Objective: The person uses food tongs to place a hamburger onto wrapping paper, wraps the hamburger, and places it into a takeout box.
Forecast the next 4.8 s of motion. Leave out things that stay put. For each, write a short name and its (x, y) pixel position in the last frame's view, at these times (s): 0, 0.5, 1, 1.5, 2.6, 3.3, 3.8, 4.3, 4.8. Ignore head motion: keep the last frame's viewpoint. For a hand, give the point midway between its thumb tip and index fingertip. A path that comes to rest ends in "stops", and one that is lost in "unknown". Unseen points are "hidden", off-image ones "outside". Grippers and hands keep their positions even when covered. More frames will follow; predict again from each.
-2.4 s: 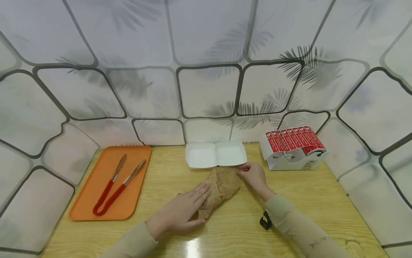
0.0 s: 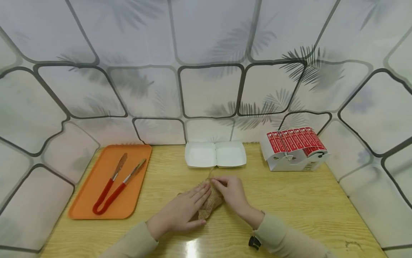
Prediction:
hamburger in brown wrapping paper: (211, 199) (207, 201) (205, 202) (204, 202) (199, 201) (200, 201) (203, 199) (206, 196) (209, 195)
right hand: (211, 180) (208, 186) (208, 192) (207, 198) (211, 201) (212, 202) (213, 202) stops

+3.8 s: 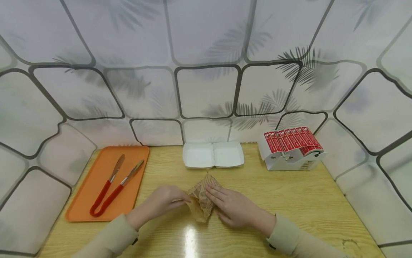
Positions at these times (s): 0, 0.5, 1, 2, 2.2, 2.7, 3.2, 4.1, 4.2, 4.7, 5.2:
hamburger in brown wrapping paper: (201, 199) (204, 197) (207, 196) (211, 197) (208, 200) (208, 199) (211, 198) (217, 196) stops
left hand: (189, 201) (203, 185) (212, 182) (211, 185) (210, 186) (211, 181) (209, 187) (216, 206) stops
right hand: (211, 202) (212, 202) (214, 203) (224, 193) (219, 201) (218, 207) (218, 207) (229, 186) (233, 178) (255, 144) (265, 131)

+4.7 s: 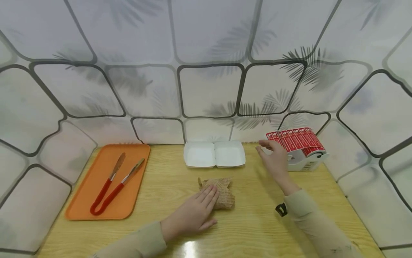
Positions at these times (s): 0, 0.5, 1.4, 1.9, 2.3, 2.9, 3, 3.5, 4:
red label sticker: hidden hidden hidden hidden hidden (276, 134) (276, 133) (272, 137) (248, 141)
right hand: (257, 145) (267, 131) (271, 133) (271, 132) (270, 134) (272, 131) (272, 131) (269, 130) (247, 140)

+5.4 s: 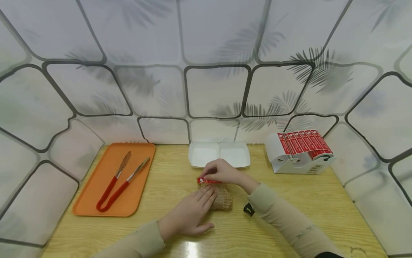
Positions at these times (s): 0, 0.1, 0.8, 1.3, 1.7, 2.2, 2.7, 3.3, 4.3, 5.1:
hamburger in brown wrapping paper: (218, 196) (217, 196) (218, 197) (217, 197) (214, 198) (207, 195) (205, 194) (205, 194) (208, 196) (208, 196)
red label sticker: (208, 181) (208, 181) (207, 181) (207, 180) (205, 180) (196, 179) (204, 181) (204, 181) (208, 182) (208, 182)
left hand: (215, 208) (216, 208) (216, 208) (216, 208) (214, 208) (206, 196) (203, 193) (201, 192) (204, 195) unknown
right hand: (202, 178) (201, 178) (203, 178) (211, 176) (211, 190) (205, 190) (206, 189) (207, 189) (208, 168) (205, 167)

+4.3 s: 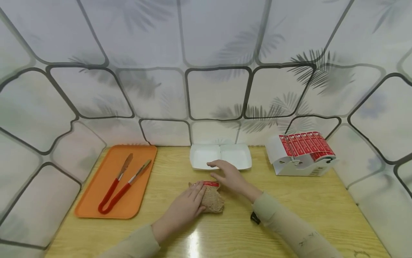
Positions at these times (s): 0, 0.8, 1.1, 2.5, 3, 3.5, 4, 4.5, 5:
white clamshell takeout box: (221, 156) (221, 155) (223, 155) (239, 171) stops
right hand: (209, 169) (206, 169) (208, 167) (252, 188) (256, 188) (250, 193) (244, 205) (250, 206) (247, 205)

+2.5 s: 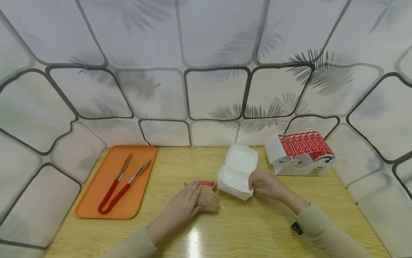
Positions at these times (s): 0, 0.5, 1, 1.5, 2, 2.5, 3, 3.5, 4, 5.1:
right hand: (252, 188) (255, 187) (250, 193) (243, 205) (250, 206) (246, 204) (224, 188) (208, 192) (208, 195) (210, 189)

